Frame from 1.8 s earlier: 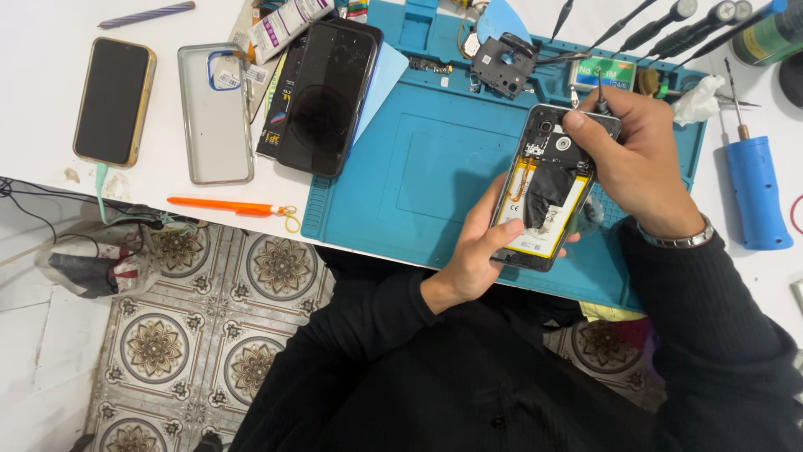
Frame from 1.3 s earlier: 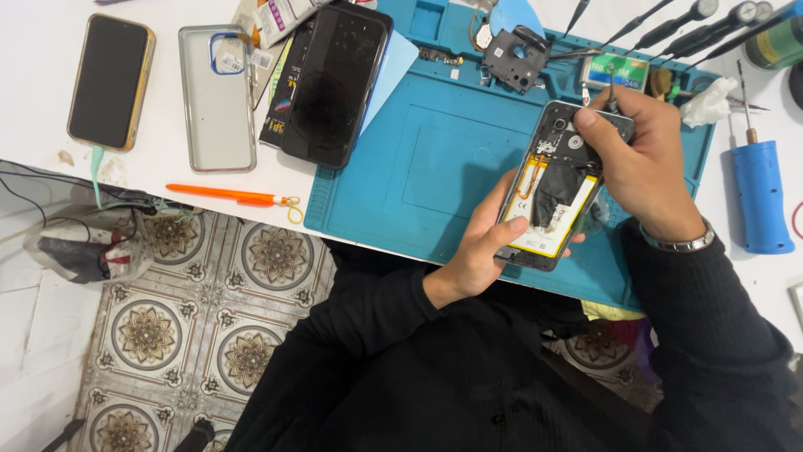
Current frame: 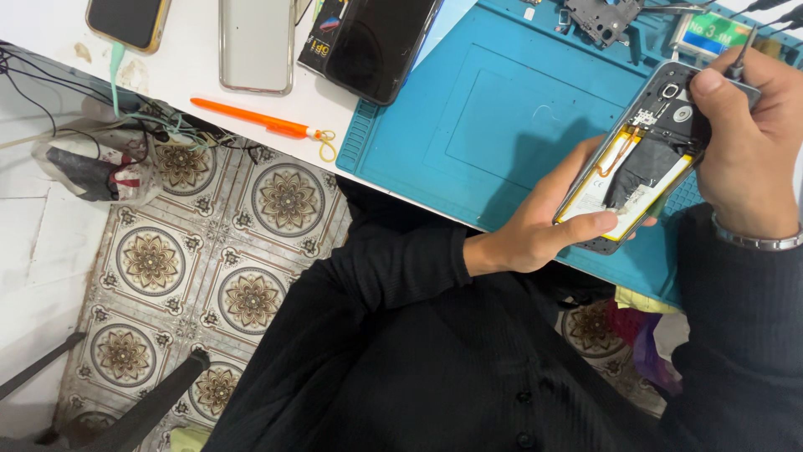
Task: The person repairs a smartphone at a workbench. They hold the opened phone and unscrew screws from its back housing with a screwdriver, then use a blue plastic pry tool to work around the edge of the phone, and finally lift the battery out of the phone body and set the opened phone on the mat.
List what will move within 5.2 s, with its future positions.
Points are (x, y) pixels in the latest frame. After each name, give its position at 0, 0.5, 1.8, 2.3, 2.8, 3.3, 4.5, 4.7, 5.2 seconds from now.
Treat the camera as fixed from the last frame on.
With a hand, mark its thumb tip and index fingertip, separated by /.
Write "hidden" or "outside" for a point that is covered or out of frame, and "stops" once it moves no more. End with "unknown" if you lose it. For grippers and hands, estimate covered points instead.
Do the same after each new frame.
opened smartphone with exposed battery: (650, 156) (647, 162) (614, 182) (597, 168) (538, 140) (535, 143) stops
gray precision screwdriver: (737, 69) (749, 69) (688, 97) (708, 68) (660, 62) (696, 89) (686, 87) (679, 90) (674, 95)
left hand: (608, 220)/(627, 145) (590, 255)/(562, 147) (359, 222)/(345, 220) (518, 168)/(533, 110) (494, 105)/(572, 125) (499, 111)/(567, 128) (502, 115)/(566, 127) stops
right hand: (705, 74)/(695, 108) (723, 77)/(709, 110) (654, 106)/(657, 127) (681, 77)/(656, 97) (641, 84)/(682, 16) (674, 104)/(688, 64) (654, 91)/(686, 63) (654, 83)/(679, 63) (656, 83)/(676, 67)

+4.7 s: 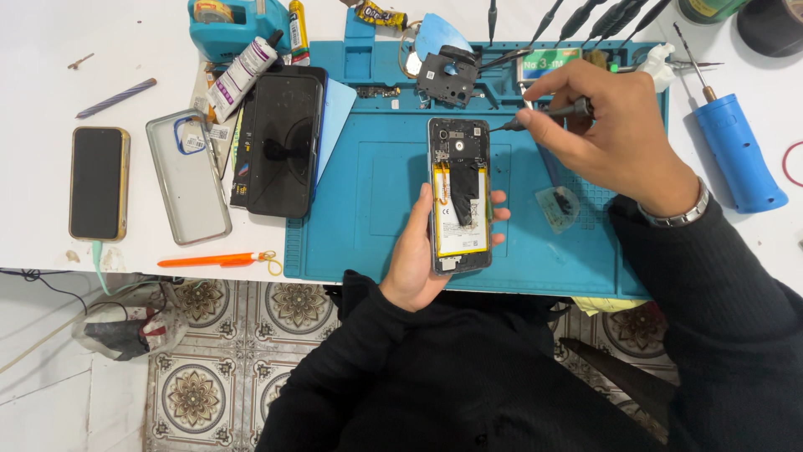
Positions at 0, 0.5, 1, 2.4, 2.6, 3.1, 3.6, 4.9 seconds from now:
opened smartphone with exposed battery: (459, 195) (462, 197) (459, 199) (459, 228) (455, 239) (446, 241) (447, 245) (454, 244)
gray precision screwdriver: (547, 117) (547, 121) (529, 124) (539, 124) (531, 139) (515, 161) stops
left hand: (423, 184)/(481, 171) (425, 185)/(482, 173) (423, 188)/(478, 180) (435, 202)/(475, 169) (403, 197)/(452, 150) (403, 201)/(442, 156) (400, 207)/(440, 161) (416, 205)/(450, 162)
right hand: (525, 119)/(538, 98) (527, 118)/(538, 101) (511, 126)/(518, 103) (525, 124)/(527, 110) (516, 135)/(536, 136) (512, 180)/(502, 162) (508, 185)/(513, 142) (520, 187)/(528, 112)

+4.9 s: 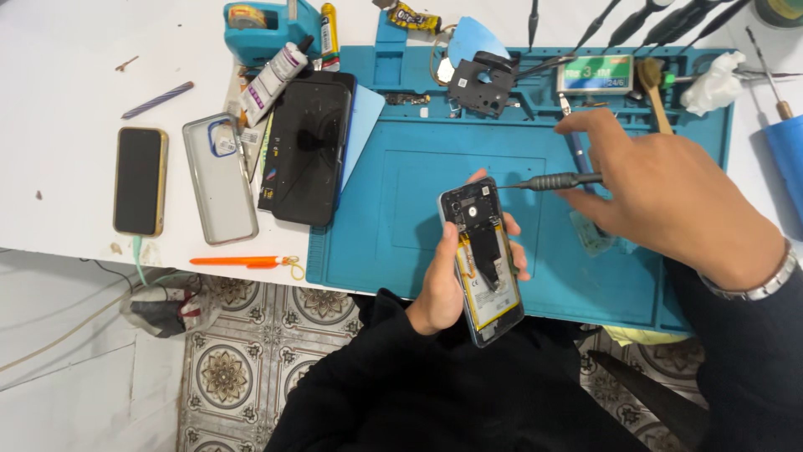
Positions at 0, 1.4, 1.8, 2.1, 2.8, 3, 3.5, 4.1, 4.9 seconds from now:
gray precision screwdriver: (558, 181) (563, 184) (563, 184) (563, 185) (560, 185) (556, 185) (553, 185) (553, 157) (508, 199)
left hand: (443, 220)/(481, 174) (439, 219)/(483, 174) (442, 221)/(484, 174) (441, 220)/(484, 175) (445, 222)/(481, 175) (447, 224)/(474, 175) (448, 224)/(474, 175) (446, 223)/(479, 174) (457, 228)/(484, 173)
right hand: (556, 205)/(570, 125) (545, 206)/(564, 176) (548, 208)/(558, 177) (550, 209)/(560, 178) (546, 211)/(560, 171) (547, 215)/(564, 160) (555, 207)/(561, 162) (552, 181)/(568, 163) (510, 205)/(501, 181)

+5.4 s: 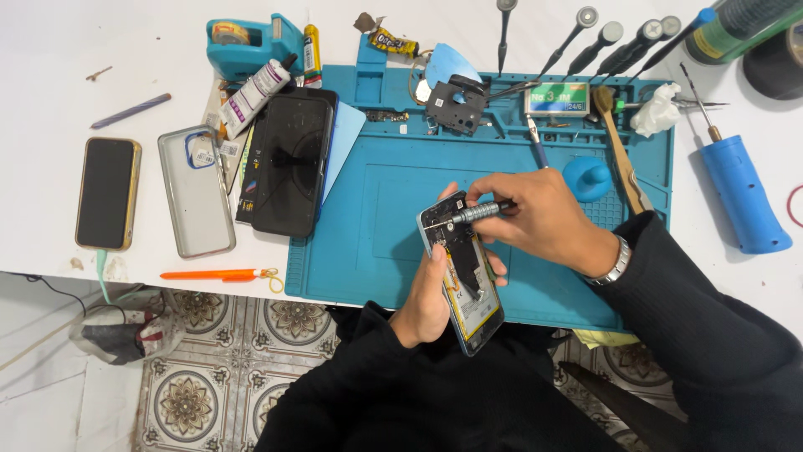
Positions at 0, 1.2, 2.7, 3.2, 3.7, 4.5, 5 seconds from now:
gray precision screwdriver: (476, 213) (507, 162) (547, 203) (536, 207) (530, 208) hidden hidden
left hand: (432, 239)/(454, 188) (424, 235)/(455, 187) (408, 238)/(449, 193) (412, 238)/(454, 193) stops
right hand: (476, 224)/(471, 200) (509, 174)/(509, 161) (551, 221)/(557, 192) (537, 220)/(539, 199) (538, 213)/(535, 201) (530, 215)/(537, 212) (535, 207)/(538, 202)

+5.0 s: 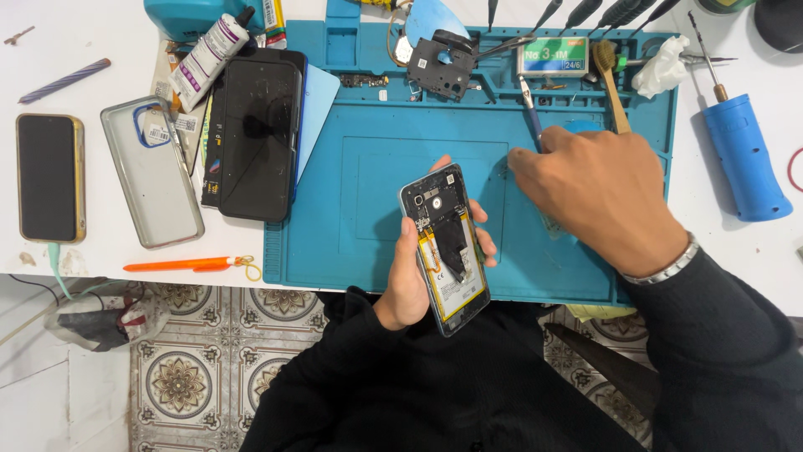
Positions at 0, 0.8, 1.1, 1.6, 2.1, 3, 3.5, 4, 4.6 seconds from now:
opened smartphone with exposed battery: (445, 249) (435, 250) (434, 249) (429, 251) (424, 241) (428, 241) (438, 240) (443, 239) (445, 243)
gray precision screwdriver: hidden (517, 150) (538, 170) (522, 146) (543, 145) (628, 110) hidden hidden (523, 155)
left hand: (400, 213)/(443, 160) (381, 196)/(447, 158) (378, 196)/(442, 156) (373, 203)/(442, 162) (359, 199)/(427, 160) (368, 198)/(431, 156) (380, 195)/(443, 153) (389, 192)/(447, 149) (394, 192)/(454, 154)
right hand: (526, 173)/(529, 168) (518, 158)/(483, 139) (503, 170)/(527, 143) (519, 165)/(526, 124) (519, 148)/(521, 133) (616, 107)/(618, 98) unknown

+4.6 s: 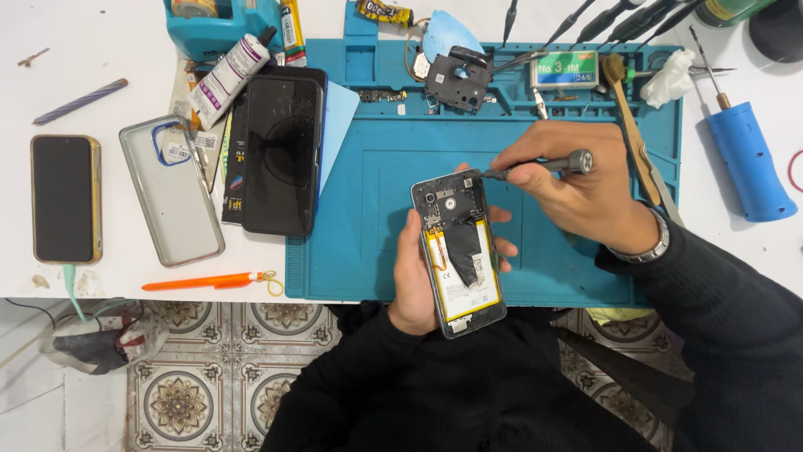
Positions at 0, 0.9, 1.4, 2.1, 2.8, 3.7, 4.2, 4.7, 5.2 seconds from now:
gray precision screwdriver: (537, 167) (523, 167) (515, 170) (518, 177) (519, 180) (621, 337) (578, 267) (551, 224) (533, 195)
left hand: (407, 205)/(465, 166) (413, 208)/(464, 172) (414, 209)/(469, 178) (411, 207)/(464, 173) (409, 209)/(462, 173) (415, 211)/(467, 172) (419, 207)/(470, 171) (424, 204)/(475, 170) (414, 210)/(468, 175)
right hand: (507, 177)/(506, 163) (503, 165)/(529, 150) (509, 181)/(524, 150) (518, 185)/(535, 168) (525, 193)/(537, 173) (670, 340)/(789, 332) unknown

